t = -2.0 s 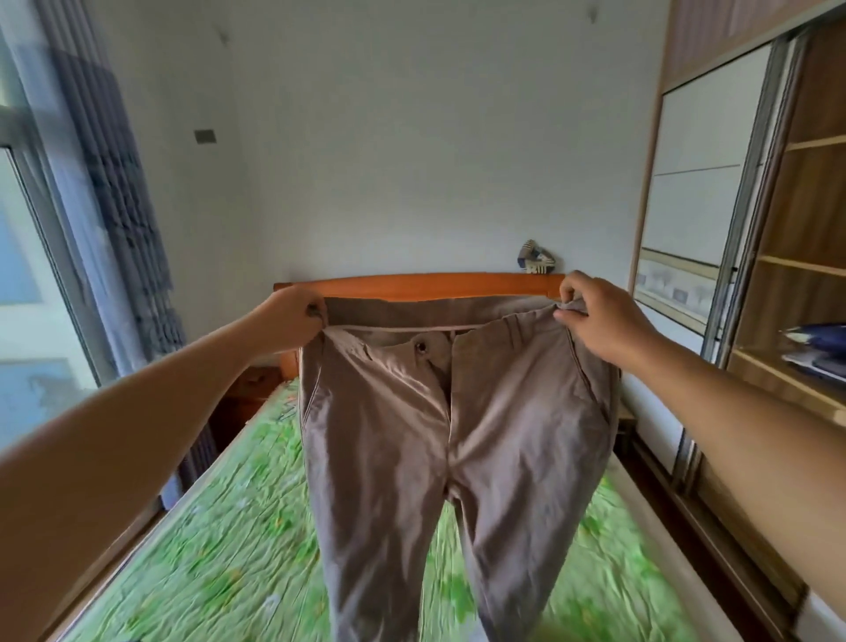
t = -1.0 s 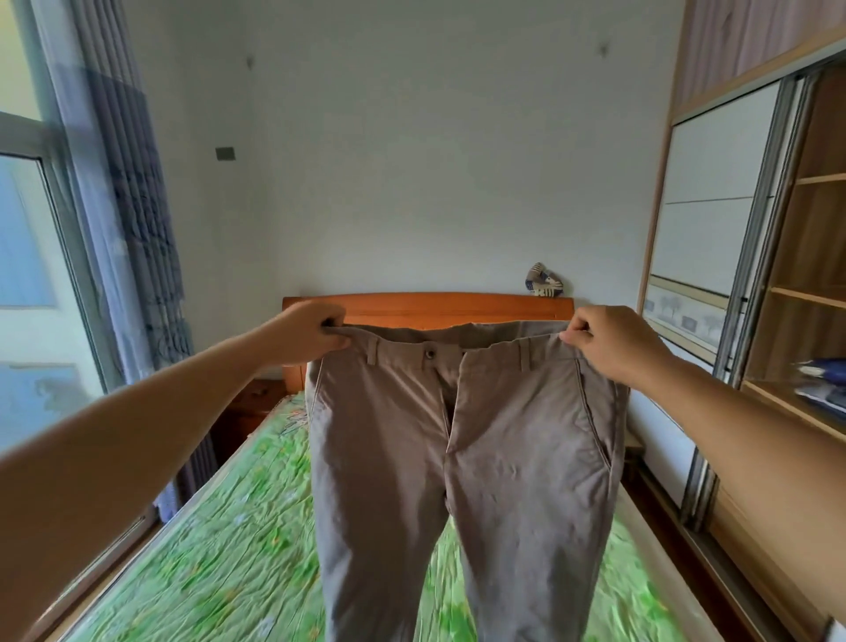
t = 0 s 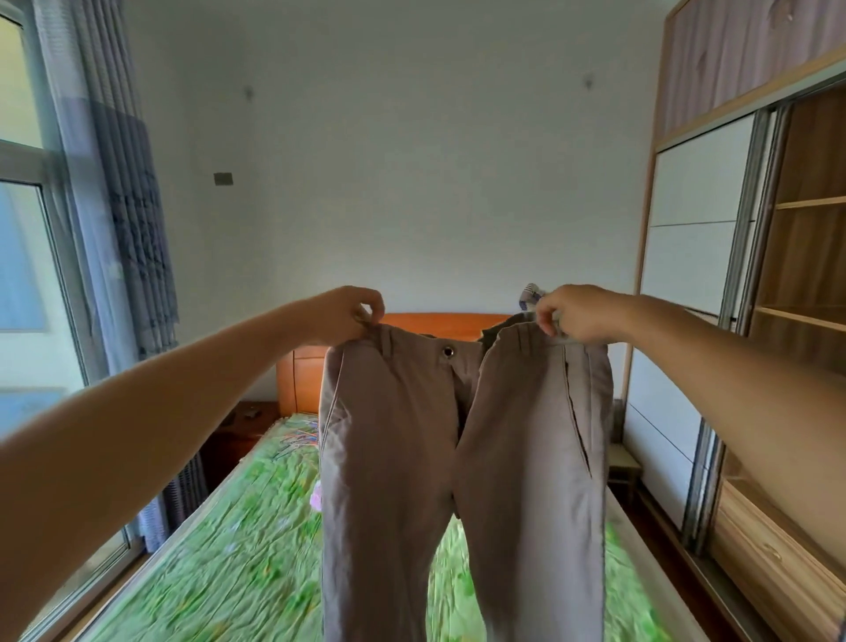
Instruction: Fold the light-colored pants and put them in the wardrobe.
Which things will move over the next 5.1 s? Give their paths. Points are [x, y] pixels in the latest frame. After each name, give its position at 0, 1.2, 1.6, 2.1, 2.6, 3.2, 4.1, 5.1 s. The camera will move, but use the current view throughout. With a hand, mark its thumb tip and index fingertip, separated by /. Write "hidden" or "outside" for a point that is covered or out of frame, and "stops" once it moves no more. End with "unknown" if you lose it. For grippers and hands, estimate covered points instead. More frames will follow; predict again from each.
light grey-beige pants: [463, 477] [457, 542] [459, 526] [455, 539] [429, 545] [423, 547] [456, 530] [455, 428]
left hand: [358, 328]/[371, 328] [434, 418]/[448, 416] [462, 440]/[460, 430] [425, 410]/[433, 409] [406, 411]/[413, 413] [399, 418]/[405, 418] [402, 414]/[383, 411] [383, 282]/[377, 280]
right hand: [574, 319]/[548, 337] [477, 422]/[470, 419] [482, 402]/[481, 411] [498, 434]/[482, 437] [479, 440]/[471, 446] [487, 429]/[469, 442] [502, 408]/[485, 412] [485, 300]/[508, 299]

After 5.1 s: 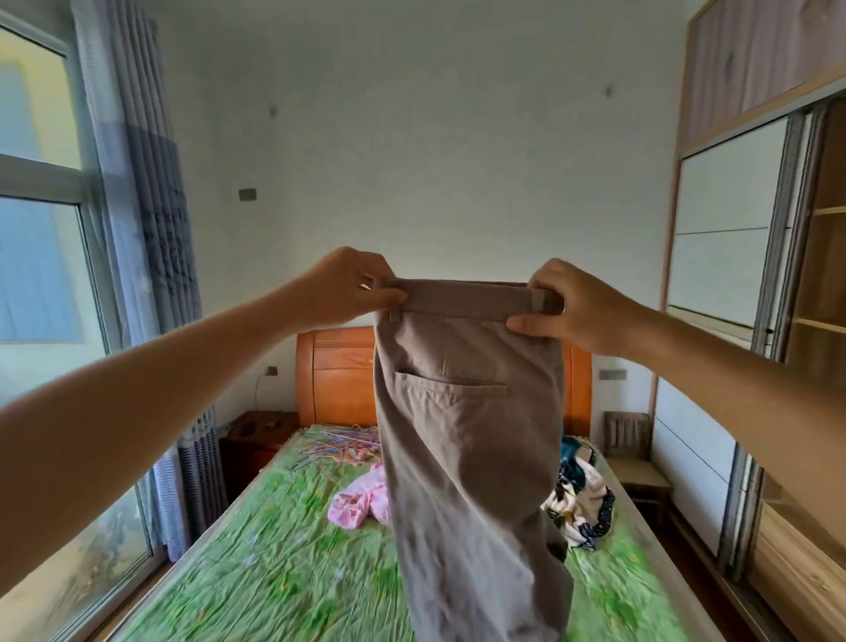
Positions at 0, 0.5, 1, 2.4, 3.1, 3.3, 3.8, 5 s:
light grey-beige pants: [476, 450] [462, 456] [471, 466] [428, 446] [455, 445] [466, 452] [512, 531] outside
left hand: [402, 299]/[396, 296] [406, 303]/[412, 232] [445, 329]/[433, 319] [338, 291]/[328, 281] [440, 301]/[415, 291] [373, 313]/[353, 273] [375, 328]/[389, 309] [417, 641]/[424, 622]
right hand: [507, 317]/[531, 315] [481, 312]/[500, 269] [518, 467]/[505, 433] [504, 447]/[488, 442] [477, 310]/[474, 291] [482, 309]/[475, 291] [563, 310]/[554, 289] [527, 634]/[532, 608]

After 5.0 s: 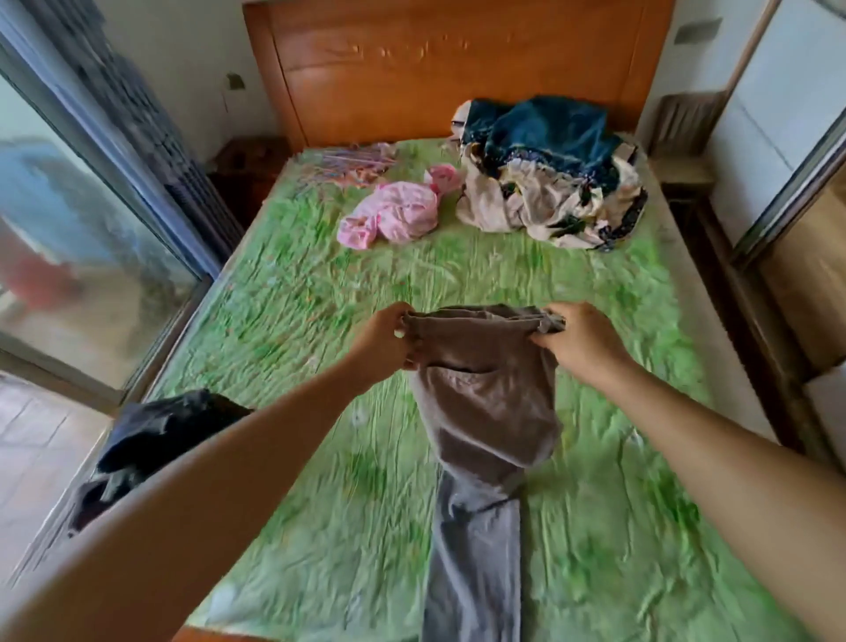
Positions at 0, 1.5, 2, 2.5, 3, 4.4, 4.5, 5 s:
light grey-beige pants: [482, 453] [478, 498] [477, 536] [481, 522] [478, 509] [486, 486] [486, 487] [484, 464]
left hand: [410, 349]/[415, 335] [443, 591]/[444, 585] outside outside [423, 632]/[434, 620] [445, 592]/[436, 555] [454, 563]/[450, 527] [465, 483]/[461, 458]
right hand: [527, 337]/[536, 315] [496, 590]/[508, 584] [508, 633]/outside outside outside [517, 579]/[530, 552] [503, 553]/[511, 518] [491, 479]/[497, 457]

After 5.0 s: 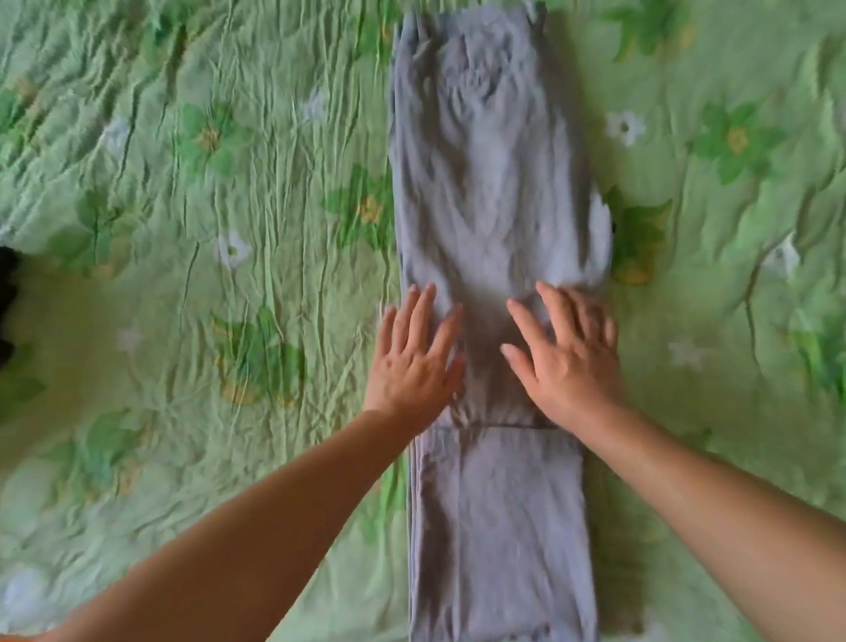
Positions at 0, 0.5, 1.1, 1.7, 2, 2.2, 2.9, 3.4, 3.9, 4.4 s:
light grey-beige pants: [496, 318] [493, 267] [494, 253] [497, 304] [498, 307] [499, 307] [494, 238] [495, 260] [496, 321] [498, 339]
left hand: [458, 356]/[449, 309] [453, 197]/[437, 165] [460, 121]/[432, 72] [454, 463]/[440, 418] [444, 494]/[431, 455] [431, 472]/[416, 485] [427, 403]/[429, 395] [425, 448]/[431, 435] [432, 468]/[435, 457] [420, 299]/[420, 290]
right hand: [508, 345]/[519, 302] [500, 183]/[515, 154] [470, 113]/[484, 70] [530, 475]/[539, 439] [547, 494]/[549, 447] [547, 461]/[560, 469] [539, 380]/[547, 375] [553, 412]/[546, 403] [554, 455]/[557, 446] [526, 273]/[527, 277]

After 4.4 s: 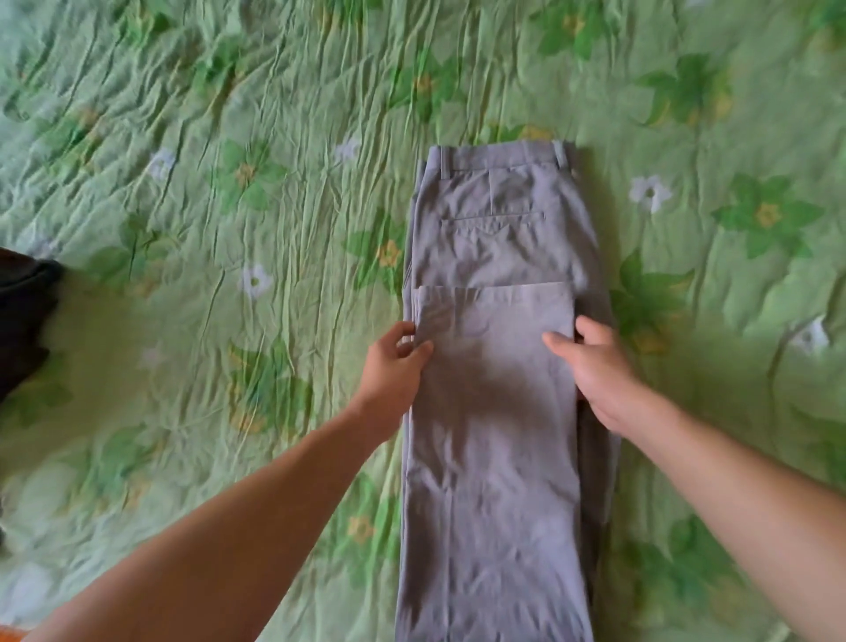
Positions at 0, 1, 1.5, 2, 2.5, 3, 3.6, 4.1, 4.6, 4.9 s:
light grey-beige pants: [502, 397] [501, 348] [503, 355] [504, 357] [503, 354] [504, 350] [504, 354] [504, 373] [509, 358] [509, 346]
left hand: [429, 348]/[429, 340] [453, 428]/[443, 375] [450, 505]/[441, 447] [484, 412]/[474, 356] [484, 413]/[475, 357] [484, 412]/[475, 358] [486, 414]/[475, 359] [464, 331]/[446, 276] [441, 205]/[431, 184] [433, 196]/[433, 187]
right hand: [535, 334]/[537, 337] [529, 389]/[545, 334] [530, 498]/[539, 439] [612, 409]/[612, 375] [604, 424]/[618, 382] [646, 388]/[631, 365] [617, 377]/[629, 379] [512, 329]/[534, 273] [531, 210]/[538, 183] [548, 185]/[552, 173]

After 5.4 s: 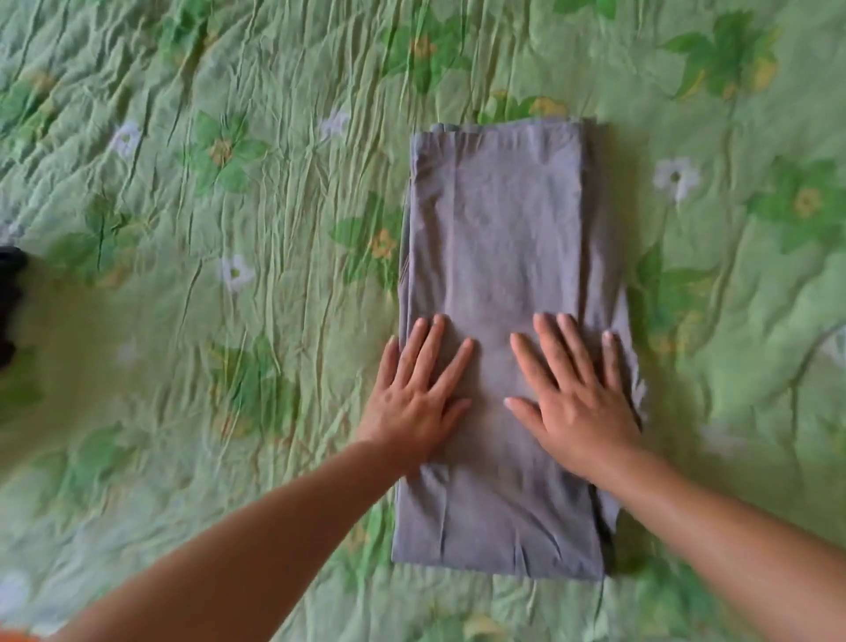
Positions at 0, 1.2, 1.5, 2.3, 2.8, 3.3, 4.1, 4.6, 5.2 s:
light grey-beige pants: [509, 351] [508, 366] [525, 312] [518, 389] [529, 371] [518, 366] [522, 383] [555, 342] [521, 386]
left hand: [467, 398]/[463, 340] [400, 519]/[415, 496] [393, 360]/[403, 372] [430, 444]/[437, 440] [411, 346]/[418, 339] [475, 432]/[471, 373] [467, 319]/[454, 266] [443, 267]/[460, 242] [457, 390]/[453, 334]
right hand: [510, 397]/[519, 337] [609, 542]/[571, 513] [639, 375]/[623, 373] [575, 472]/[572, 462] [590, 361]/[596, 348] [536, 432]/[545, 365] [534, 322]/[553, 274] [629, 287]/[665, 243] [545, 419]/[555, 373]

